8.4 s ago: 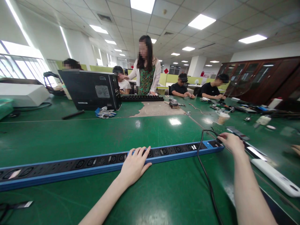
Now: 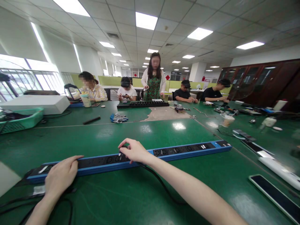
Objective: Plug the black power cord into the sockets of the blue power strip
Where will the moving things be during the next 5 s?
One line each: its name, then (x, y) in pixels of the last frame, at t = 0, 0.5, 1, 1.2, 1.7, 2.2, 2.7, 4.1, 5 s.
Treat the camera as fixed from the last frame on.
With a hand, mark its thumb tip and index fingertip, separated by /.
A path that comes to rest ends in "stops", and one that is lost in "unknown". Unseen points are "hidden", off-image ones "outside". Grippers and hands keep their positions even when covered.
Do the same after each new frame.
black power cord with plug: (162, 183) (129, 192) (121, 199) (116, 198) (116, 201) (109, 203) (101, 201) (81, 203) (75, 209)
left hand: (77, 161)/(83, 156) (69, 165)/(77, 157) (68, 165)/(76, 156) (63, 165)/(69, 158) (59, 167)/(64, 159) (59, 167)/(65, 159) (57, 168)/(65, 159) (60, 166)/(68, 159) (63, 164)/(67, 160)
right hand: (122, 150)/(121, 148) (82, 154)/(88, 160) (80, 160)/(87, 160) (79, 158)/(86, 153) (80, 156)/(86, 153) (71, 161)/(79, 154) (75, 159)/(80, 157) (70, 162)/(76, 156) (71, 161)/(75, 156)

